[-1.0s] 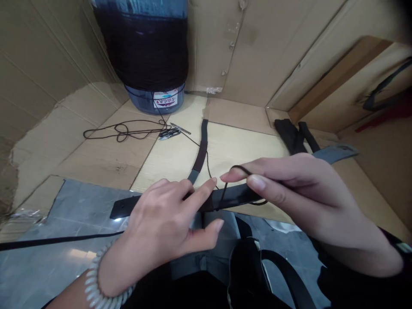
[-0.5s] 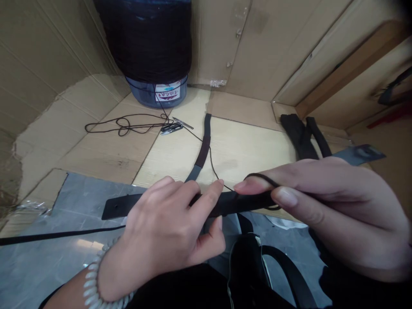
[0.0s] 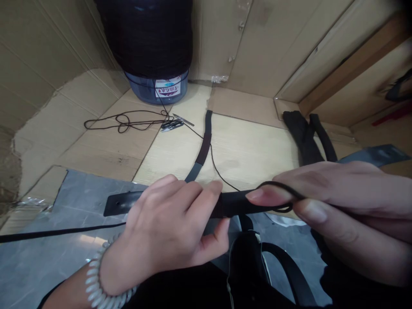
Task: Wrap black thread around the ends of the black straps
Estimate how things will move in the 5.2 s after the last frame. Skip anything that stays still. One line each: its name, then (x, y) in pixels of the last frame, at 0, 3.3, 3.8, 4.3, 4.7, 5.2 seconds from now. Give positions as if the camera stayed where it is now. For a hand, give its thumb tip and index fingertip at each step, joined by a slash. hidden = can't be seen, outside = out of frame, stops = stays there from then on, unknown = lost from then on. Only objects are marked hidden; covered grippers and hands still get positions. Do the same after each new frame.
glossy black strap: (233, 204) hidden hidden (191, 246) (225, 251) (225, 253)
black thread: (274, 184) (201, 171) (191, 169) (192, 176) (205, 180) (229, 164)
right hand: (296, 203)/(254, 200) (216, 147)/(238, 156) (212, 135)/(236, 158) (202, 146)/(227, 162) (219, 165)/(227, 155) (234, 164)/(243, 169)

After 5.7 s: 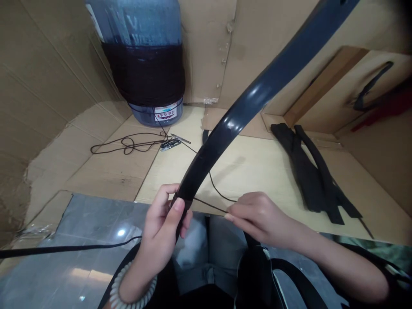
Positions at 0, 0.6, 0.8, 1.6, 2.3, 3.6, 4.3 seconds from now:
glossy black strap: (196, 172) (176, 162) (160, 163) (131, 160) (137, 153) (144, 153) (142, 157)
black strap with thread-wrapped middle: (205, 137) (205, 137) (205, 137) (211, 183) (201, 156) (256, 148) (251, 152)
black thread: (220, 209) (233, 208) (252, 202) (188, 187) (213, 170) (212, 163) (212, 163)
left hand: (180, 197)/(183, 193) (167, 183)/(177, 183) (154, 184)/(154, 194) (132, 174)/(138, 177) (138, 166)/(144, 168) (139, 174)/(148, 176) (135, 179)/(146, 180)
right hand: (227, 218)/(246, 226) (249, 217)/(245, 221) (274, 209)/(267, 211) (209, 192)/(208, 181) (218, 163)/(219, 166) (254, 150)/(260, 150) (240, 151)/(244, 147)

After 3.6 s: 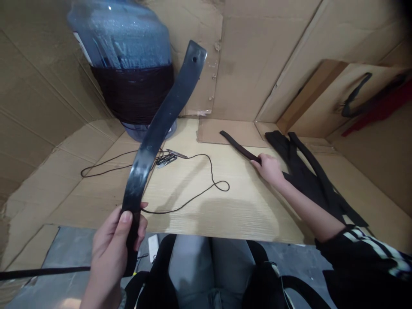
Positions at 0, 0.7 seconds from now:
right hand: (252, 160)/(258, 160) (238, 163)/(242, 159)

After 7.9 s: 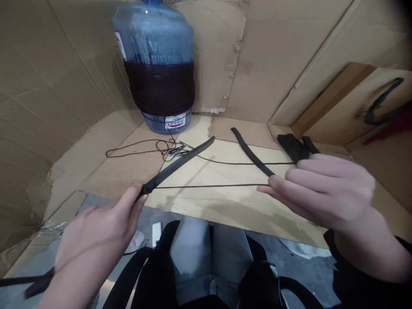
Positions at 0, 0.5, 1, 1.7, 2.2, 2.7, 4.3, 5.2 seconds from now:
glossy black strap: (154, 182) hidden hidden (211, 214) (212, 204) (186, 165) (183, 210) (189, 165)
black thread: (245, 185) (222, 141) (210, 136) (195, 136) (207, 172) (239, 223) (210, 131) (256, 219)
right hand: (262, 185)/(279, 190) (229, 138)/(258, 139) (210, 127)/(239, 132) (195, 122)/(218, 126) (212, 168)/(226, 174) (254, 238)/(284, 253) (212, 118)/(234, 118) (258, 227)/(278, 238)

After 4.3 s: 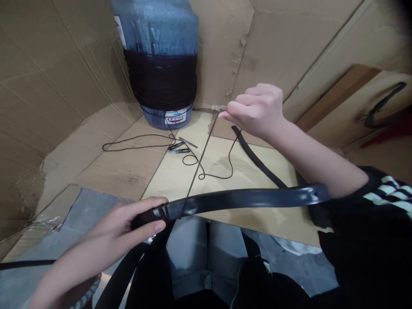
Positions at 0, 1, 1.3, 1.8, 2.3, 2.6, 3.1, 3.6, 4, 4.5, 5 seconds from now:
glossy black strap: (183, 207) (190, 162) (190, 171) (165, 158) (167, 159) (160, 159) (159, 161) (163, 161) (168, 164) (167, 165) (182, 168)
black thread: (213, 127) (258, 218) (253, 172) (225, 216) (231, 224) (231, 222) (230, 228) (232, 225) (236, 224) (238, 225) (256, 215)
left hand: (162, 222)/(166, 201) (183, 183)/(178, 169) (179, 190)/(174, 172) (167, 178)/(169, 168) (169, 179)/(165, 170) (161, 175)/(164, 184) (165, 175)/(165, 191) (169, 179)/(161, 168) (167, 180)/(164, 183) (178, 183)/(169, 187) (177, 181)/(180, 191)
right hand: (217, 113)/(238, 115) (261, 226)/(280, 238) (267, 171)/(288, 183) (236, 226)/(257, 236) (238, 240)/(261, 250) (239, 231)/(263, 243) (237, 238)/(263, 249) (242, 236)/(267, 247) (247, 234)/(274, 245) (251, 235)/(277, 246) (268, 223)/(286, 239)

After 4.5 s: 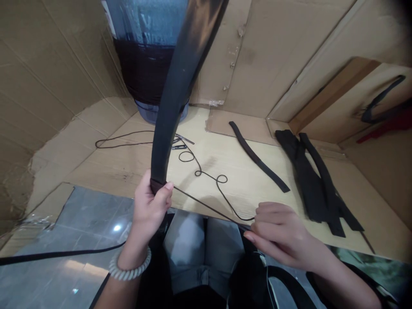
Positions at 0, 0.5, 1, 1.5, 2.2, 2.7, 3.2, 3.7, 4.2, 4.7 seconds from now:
glossy black strap: (160, 161) (176, 165) (166, 164) (165, 175) (170, 180) (194, 183) (211, 189) (225, 179) (242, 184) (237, 187)
black thread: (233, 221) (251, 212) (256, 228) (266, 185) (267, 187) (242, 194) (198, 163) (205, 170) (210, 170) (209, 171)
left hand: (172, 180)/(163, 185) (171, 178)/(174, 188) (161, 174)/(169, 186) (162, 197)/(167, 207) (165, 194)/(187, 207) (185, 191)/(197, 216) (199, 190)/(217, 225) (218, 191)/(239, 225) (220, 200)/(234, 205) (225, 204)/(237, 212)
right hand: (246, 231)/(272, 242) (264, 220)/(282, 236) (270, 236)/(298, 259) (293, 185)/(313, 204) (293, 185)/(316, 207) (254, 194)/(265, 203) (218, 196)/(195, 192) (211, 202)/(202, 206) (226, 199)/(224, 208) (233, 211)/(220, 182)

